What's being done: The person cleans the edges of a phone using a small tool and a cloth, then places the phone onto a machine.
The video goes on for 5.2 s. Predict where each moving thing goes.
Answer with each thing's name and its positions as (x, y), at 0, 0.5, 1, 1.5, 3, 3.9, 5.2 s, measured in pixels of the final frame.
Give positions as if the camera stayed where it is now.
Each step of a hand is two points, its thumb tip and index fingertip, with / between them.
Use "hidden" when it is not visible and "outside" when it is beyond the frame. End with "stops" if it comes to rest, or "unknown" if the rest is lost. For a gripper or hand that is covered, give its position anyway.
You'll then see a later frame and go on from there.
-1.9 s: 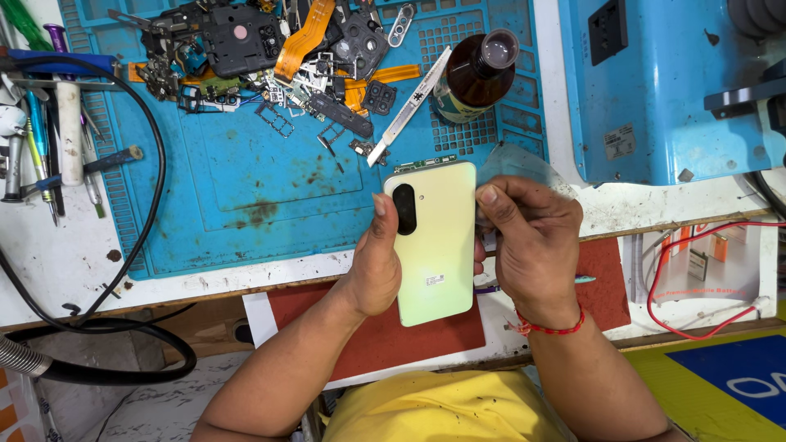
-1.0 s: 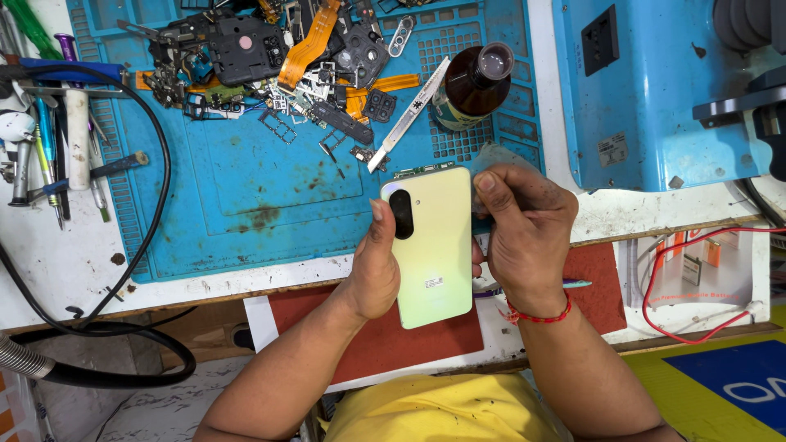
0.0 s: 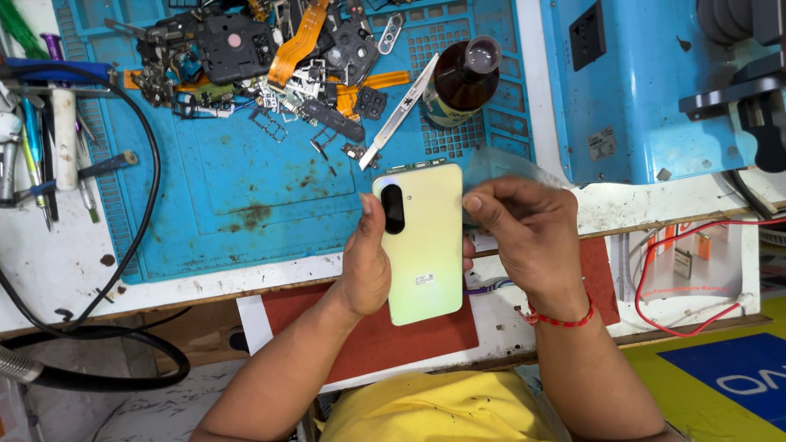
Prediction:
pale green iridescent smartphone: (421, 243) (419, 247) (406, 252) (401, 239) (444, 303) (436, 377) (429, 303)
thin clear plastic sheet: (504, 172) (494, 194) (491, 241) (495, 263) (470, 205) (483, 302) (499, 247)
left hand: (357, 193)/(449, 189) (366, 193)/(449, 195) (326, 199)/(424, 183) (304, 213)/(400, 175) (379, 245)/(462, 221) (392, 326)/(440, 303) (368, 248)/(439, 215)
right hand: (470, 201)/(467, 202) (473, 232)/(473, 217) (471, 278)/(468, 271) (472, 299)/(468, 247) (496, 226)/(494, 213) (477, 346)/(476, 324) (474, 284)/(482, 265)

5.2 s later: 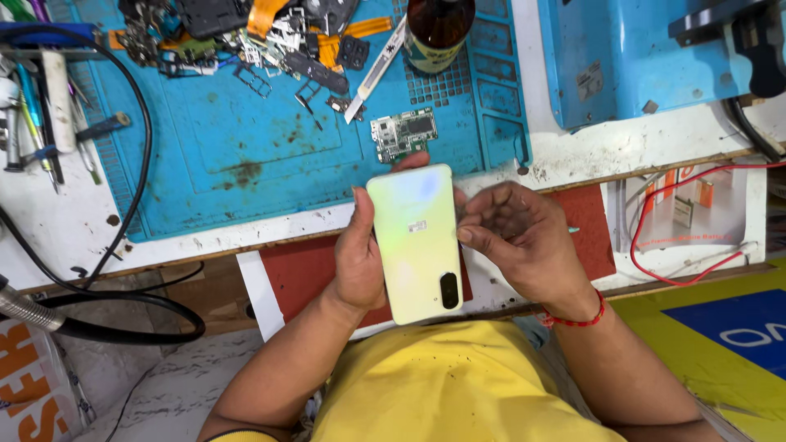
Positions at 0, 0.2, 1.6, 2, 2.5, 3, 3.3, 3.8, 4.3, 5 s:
pale green iridescent smartphone: (416, 243) (422, 244) (427, 253) (426, 251) (437, 268) (443, 299) (446, 313) (433, 299) (385, 203) (412, 186)
thin clear plastic sheet: (489, 192) (492, 181) (494, 184) (493, 204) (497, 205) (477, 219) (474, 235) (483, 218) (485, 219) (479, 136)
left hand: (353, 187)/(426, 157) (362, 189)/(433, 161) (369, 197)/(440, 173) (372, 197)/(441, 171) (382, 220)/(445, 190) (386, 242)/(461, 220) (386, 257)/(480, 246) (311, 203)/(462, 233) (272, 172)/(346, 104) (328, 145)/(411, 109)
right hand: (465, 230)/(472, 211) (468, 221)/(477, 201) (475, 232)/(487, 209) (476, 247)/(486, 222) (480, 217)/(488, 214) (481, 229)/(469, 221) (474, 247)/(469, 242) (489, 238)/(481, 223) (470, 233)/(466, 221) (459, 153)/(460, 149)

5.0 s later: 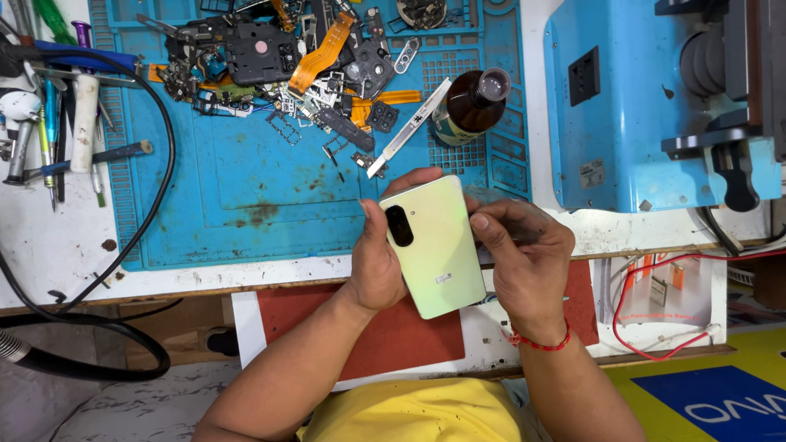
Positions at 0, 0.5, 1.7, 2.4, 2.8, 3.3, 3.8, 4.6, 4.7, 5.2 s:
pale green iridescent smartphone: (435, 247) (435, 248) (434, 253) (443, 255) (442, 257) (442, 258) (435, 254) (425, 277) stops
thin clear plastic sheet: (496, 206) (491, 191) (512, 183) (517, 183) (513, 180) (518, 186) (516, 177) (453, 245) stops
brown bottle with label: (469, 107) (469, 107) (469, 107) (469, 107) (469, 107) (469, 107) (469, 107) (471, 104) (503, 107) (536, 170)
left hand: (361, 201)/(437, 175) (367, 202)/(456, 177) (370, 194)/(459, 195) (386, 193)/(473, 206) (386, 197)/(473, 206) (388, 197)/(474, 208) (374, 190)/(469, 200) (362, 200)/(450, 208) (354, 199)/(445, 204) (348, 202)/(439, 204)
right hand: (477, 219)/(476, 215) (479, 208)/(475, 212) (476, 206)/(474, 208) (493, 198)/(480, 206) (487, 201)/(488, 197) (493, 194)/(484, 200) (489, 198)/(488, 180) (435, 144)/(462, 75) (457, 142)/(495, 75) (530, 173)/(498, 166)

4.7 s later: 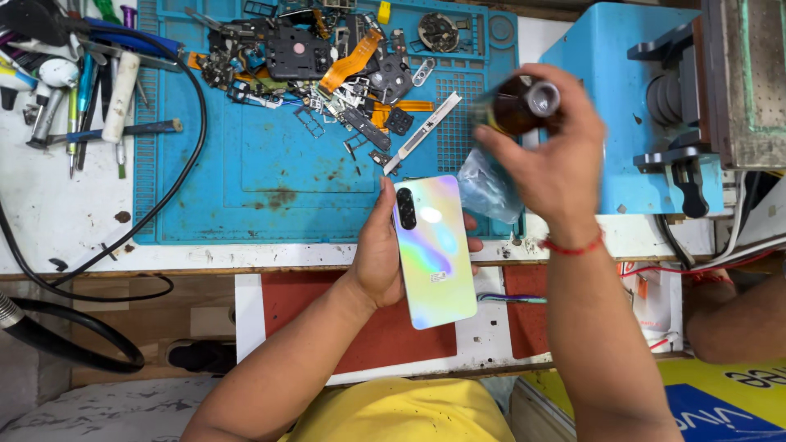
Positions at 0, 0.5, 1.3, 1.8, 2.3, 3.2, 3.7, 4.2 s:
pale green iridescent smartphone: (435, 252) (433, 251) (431, 249) (421, 269) (383, 281) (418, 306) (423, 306) (401, 322)
thin clear plastic sheet: (489, 188) (489, 188) (489, 188) (489, 188) (489, 188) (485, 234) (486, 230) (471, 251)
brown bottle with label: (516, 107) (544, 153) (559, 147) (560, 137) (503, 160) (502, 167) stops
left hand: (380, 177)/(457, 189) (373, 180)/(453, 189) (373, 178)/(453, 187) (360, 193)/(445, 208) (319, 214)/(402, 222) (364, 239)/(430, 228) (372, 242)/(437, 231) (388, 242)/(443, 272)
right hand: (477, 131)/(515, 77) (539, 156)/(519, 142) (549, 156)/(526, 147) (515, 156)/(570, 122) (470, 179)/(514, 135) (449, 250)/(449, 249) (452, 240)/(446, 242) (456, 266)/(450, 263)

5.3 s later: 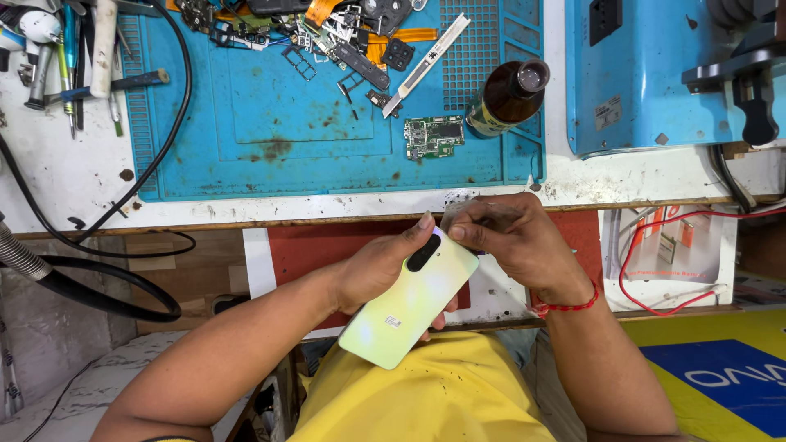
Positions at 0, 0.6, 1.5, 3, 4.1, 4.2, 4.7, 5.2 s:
pale green iridescent smartphone: (409, 297) (407, 304) (413, 293) (390, 174) (448, 240) (448, 243) (446, 245) (432, 249)
thin clear plastic sheet: (473, 214) (486, 225) (496, 223) (505, 214) (546, 167) (539, 171) (532, 182) (515, 192)
left hand: (426, 215)/(457, 279) (428, 223)/(457, 285) (419, 210)/(466, 267) (283, 178)/(340, 98) (409, 229)/(469, 216) (409, 221)/(473, 220) (401, 218)/(474, 240) (388, 222)/(454, 227)
right hand: (457, 232)/(449, 229) (464, 244)/(455, 239) (477, 241)/(468, 238) (474, 221)/(468, 197) (517, 204)/(516, 189) (508, 207)/(511, 192) (494, 219)/(497, 205) (477, 227)/(482, 215)

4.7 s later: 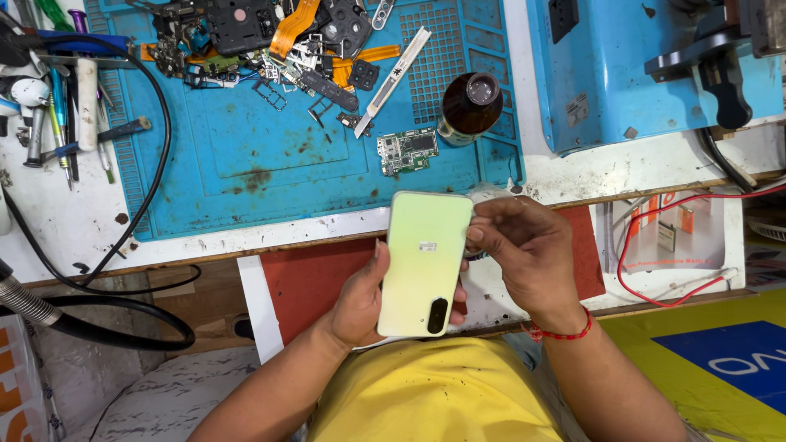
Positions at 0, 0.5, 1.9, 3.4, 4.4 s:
pale green iridescent smartphone: (425, 264) (416, 267) (410, 253) (407, 308) (405, 337)
thin clear plastic sheet: (491, 200) (481, 210) (494, 224) (467, 245) (470, 268)
left hand: (377, 243)/(454, 256) (369, 247)/(437, 243) (290, 213)/(399, 237) (397, 269)/(440, 304) (411, 286)/(436, 338)
right hand: (473, 233)/(475, 218) (458, 241)/(462, 228) (483, 234)/(477, 223) (466, 259)/(462, 248) (458, 283)/(451, 276)

